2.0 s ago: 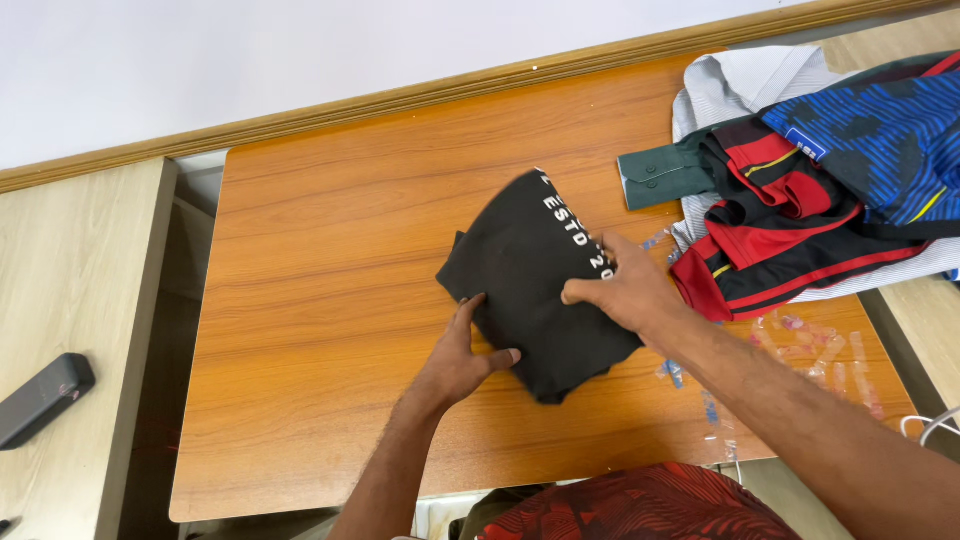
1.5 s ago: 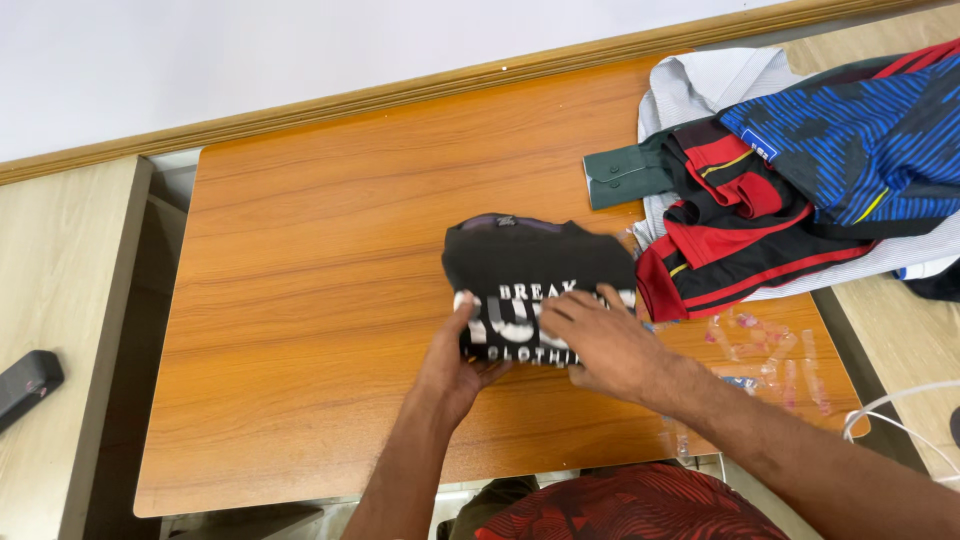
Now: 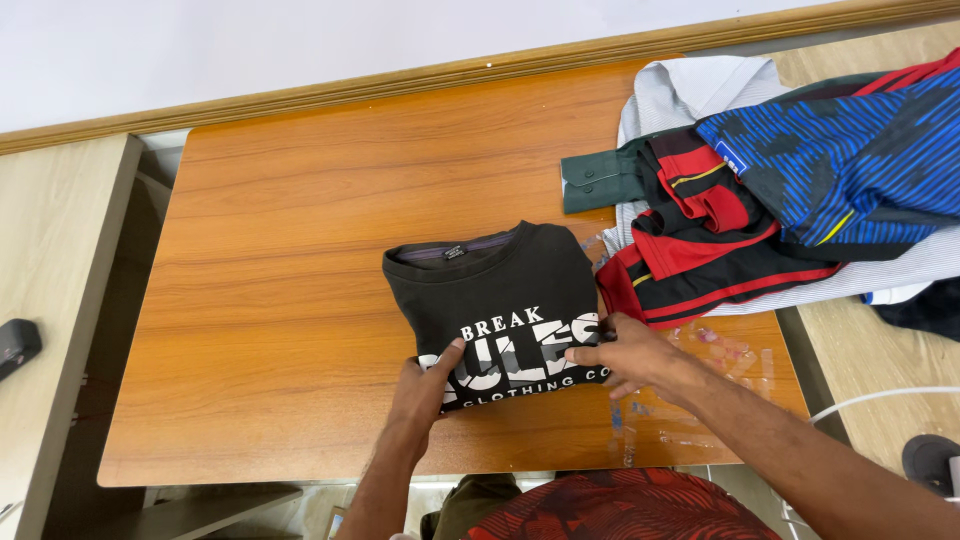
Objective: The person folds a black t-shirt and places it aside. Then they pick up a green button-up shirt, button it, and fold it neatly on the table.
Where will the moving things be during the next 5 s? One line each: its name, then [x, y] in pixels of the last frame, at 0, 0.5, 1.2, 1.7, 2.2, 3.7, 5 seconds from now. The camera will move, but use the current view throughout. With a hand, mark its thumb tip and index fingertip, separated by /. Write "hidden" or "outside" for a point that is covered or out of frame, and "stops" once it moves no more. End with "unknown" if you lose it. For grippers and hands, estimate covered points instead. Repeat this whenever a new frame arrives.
black printed t-shirt: [499, 315] [476, 321] [358, 341] [329, 335] [278, 255] [230, 181] [193, 160]
left hand: [458, 345]/[437, 367] [448, 366]/[432, 370] [307, 360]/[331, 373] [313, 308]/[325, 328] [253, 266]/[270, 269] [241, 224]/[258, 238] [333, 333]/[323, 306]
right hand: [571, 353]/[598, 333] [551, 356]/[555, 340] [446, 381]/[456, 363] [417, 404]/[432, 381] [461, 411]/[474, 416] [471, 383]/[485, 408] [481, 371]/[492, 396]

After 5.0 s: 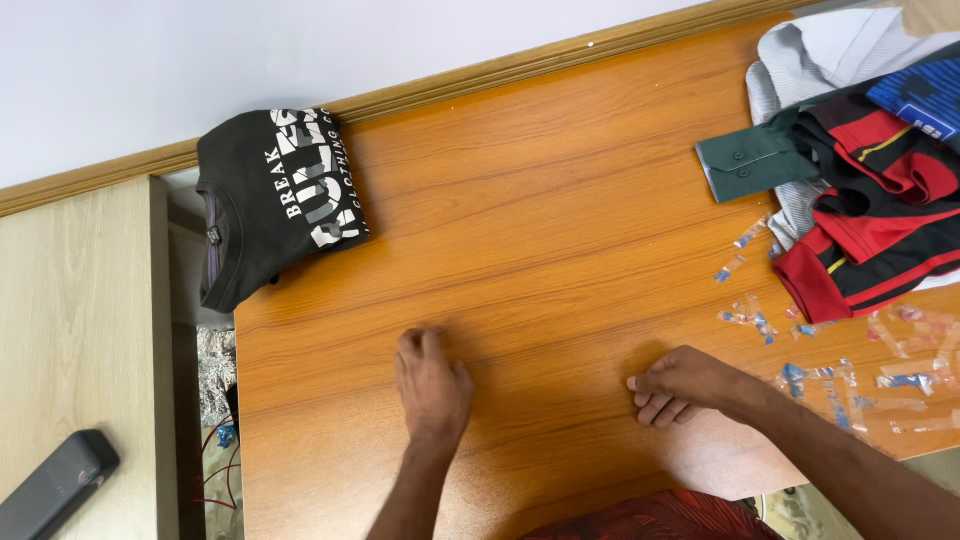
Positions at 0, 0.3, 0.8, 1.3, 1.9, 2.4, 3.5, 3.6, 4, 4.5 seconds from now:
dark green button-up shirt: [753, 160] [753, 160] [753, 160] [753, 160] [753, 160] [753, 160] [718, 150] [712, 149] [795, 89] outside
blue and black patterned jersey: [922, 98] [922, 98] [922, 98] [922, 98] [922, 98] [922, 98] [922, 98] [922, 98] outside outside
red and black striped jersey: [870, 207] [870, 207] [870, 207] [870, 207] [870, 207] [870, 207] [843, 219] [848, 217] [853, 218] [915, 191]
left hand: [454, 365]/[432, 334] [488, 387]/[449, 337] [547, 376]/[491, 328] [679, 339]/[641, 287] [722, 315]/[685, 266] [791, 264]/[737, 227] [728, 180]/[704, 190] [716, 166]/[702, 169] [784, 126]/[758, 117] [893, 67]/[863, 55]
right hand: [632, 380]/[644, 404] [655, 378]/[656, 387] [838, 297]/[841, 275] outside outside outside [898, 256]/[895, 217] [897, 260]/[893, 215] [874, 237]/[897, 155] outside

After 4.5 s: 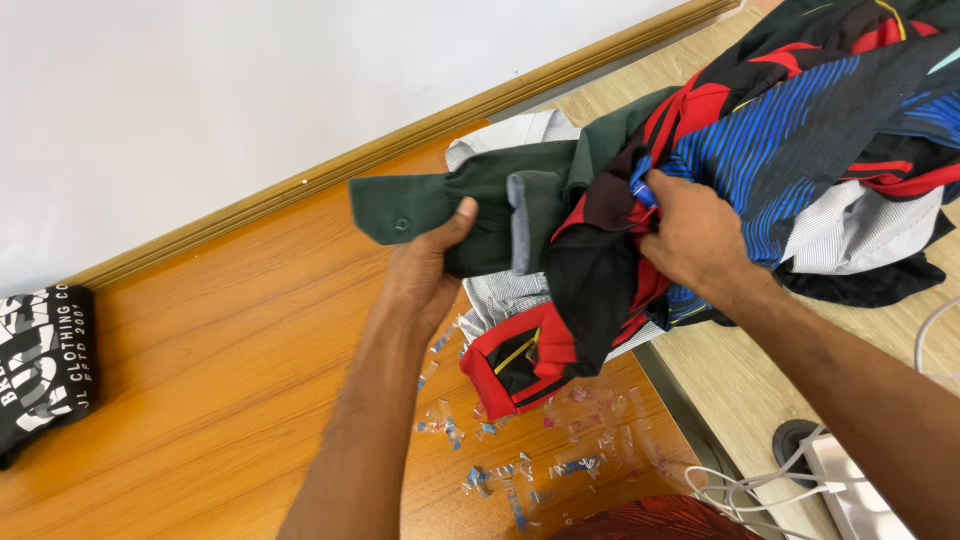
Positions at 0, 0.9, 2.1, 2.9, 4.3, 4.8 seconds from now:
dark green button-up shirt: [495, 202] [573, 225] [635, 189] [388, 283] [259, 396] [281, 380]
blue and black patterned jersey: [795, 150] [925, 99] [959, 100] [795, 313] stops
red and black striped jersey: [600, 270] [767, 233] [777, 244] [732, 234] [695, 269] [700, 268]
light grey pinstriped shirt: [510, 135] [510, 135] [510, 135] [510, 135] [510, 135] [570, 209]
left hand: [471, 206]/[468, 192] [412, 290]/[379, 275] [573, 162]/[539, 166] [315, 356]/[255, 345] [274, 463]/[219, 468] [330, 426]/[277, 427]
right hand: [647, 233]/[650, 189] [731, 212]/[797, 109] [732, 206]/[748, 165] [634, 230]/[637, 184] [544, 332]/[511, 244] [544, 294]/[533, 264]

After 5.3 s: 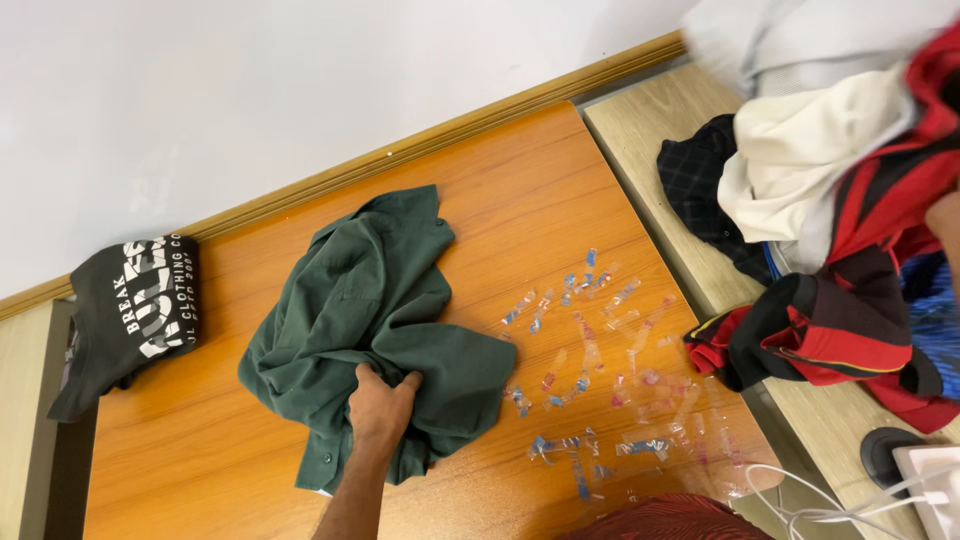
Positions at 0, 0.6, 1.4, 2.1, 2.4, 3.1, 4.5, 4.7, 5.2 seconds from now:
dark green button-up shirt: [372, 333] [380, 324] [410, 326] [452, 377] [462, 389] [436, 354] [480, 404] [485, 405] [485, 411]
red and black striped jersey: [855, 278] [849, 313] [747, 381] stops
light grey pinstriped shirt: [818, 52] [900, 65] [722, 131] stops
left hand: [418, 375]/[371, 371] [429, 372]/[386, 363] [515, 399]/[514, 386] [413, 382]/[374, 379] [395, 401]/[394, 397] [307, 233]/[345, 209] [477, 367]/[486, 319] [463, 366]/[485, 326] [494, 371]/[474, 345]
right hand: [895, 148]/[899, 171] [941, 204]/[949, 216] [457, 347]/[484, 310] [482, 451]/[456, 453] [473, 390]/[488, 352] [418, 286]/[422, 277] [513, 419]/[512, 391] [521, 426]/[518, 405] [520, 388]/[529, 360]

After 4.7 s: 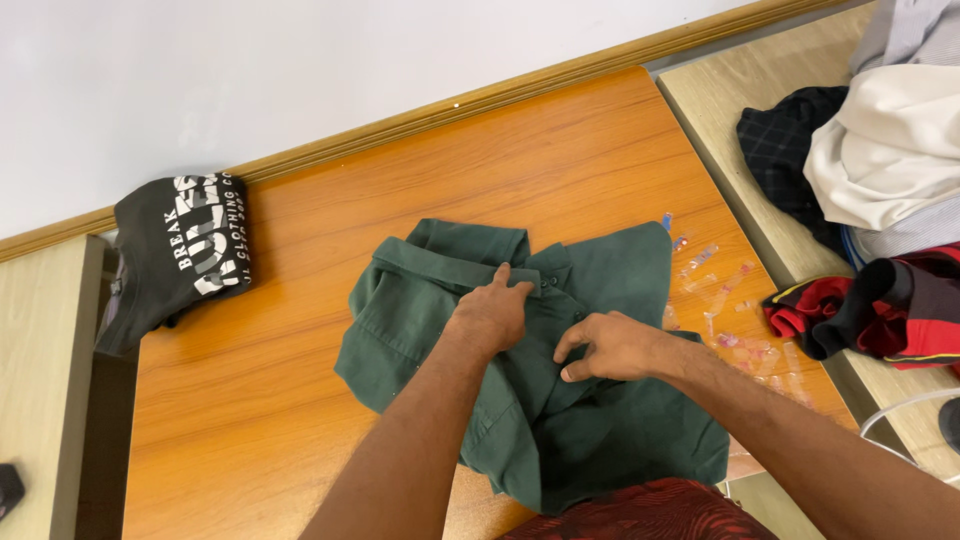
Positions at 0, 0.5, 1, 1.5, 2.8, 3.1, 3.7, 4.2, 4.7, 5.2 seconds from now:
dark green button-up shirt: [528, 357] [530, 362] [530, 372] [528, 381] [504, 360] [488, 369] [431, 349] [450, 336] [456, 352] [440, 353]
left hand: [508, 318]/[529, 282] [540, 324]/[521, 298] [503, 307]/[471, 304] [473, 313]/[462, 312] [228, 285]/[238, 300] [241, 318]/[245, 327] [31, 289]/[57, 297] [118, 338]/[127, 339] [423, 298]/[413, 286] [562, 320]/[544, 326]
right hand: [567, 377]/[560, 359] [570, 340]/[577, 315] [507, 304]/[509, 289] [492, 302]/[495, 290] [501, 277]/[505, 254] [563, 266]/[569, 242] [588, 254]/[597, 240] [602, 215]/[602, 184] [537, 283]/[525, 260] [565, 308]/[560, 285]

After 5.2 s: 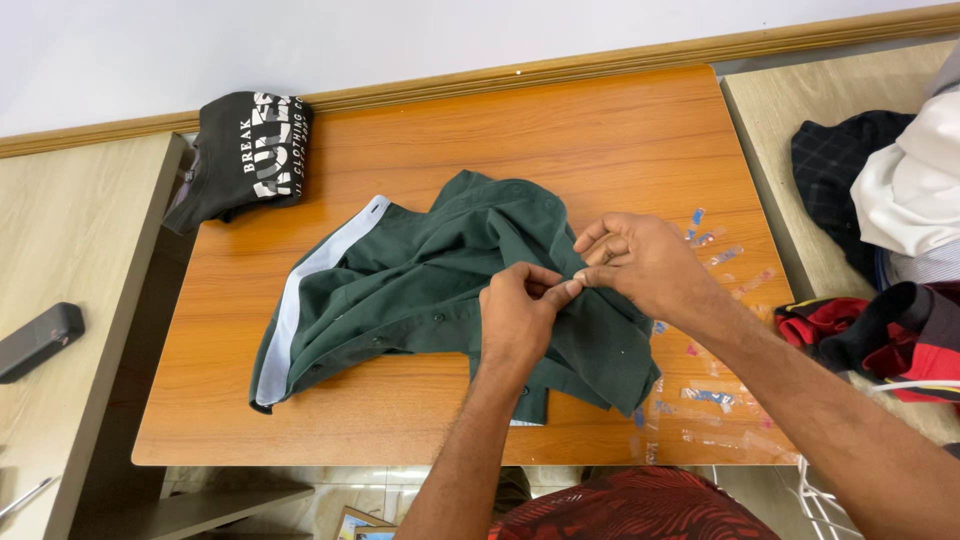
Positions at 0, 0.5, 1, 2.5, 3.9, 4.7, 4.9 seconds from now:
left hand: [577, 285]/[559, 289] [580, 291]/[569, 305] [584, 296]/[564, 283] [536, 278]/[532, 266] [533, 245]/[528, 240] stops
right hand: [582, 276]/[583, 254] [588, 289]/[593, 281] [599, 261]/[603, 259] [562, 250]/[565, 242] [550, 233]/[550, 219] [551, 243]/[550, 227] [546, 251]/[549, 229]

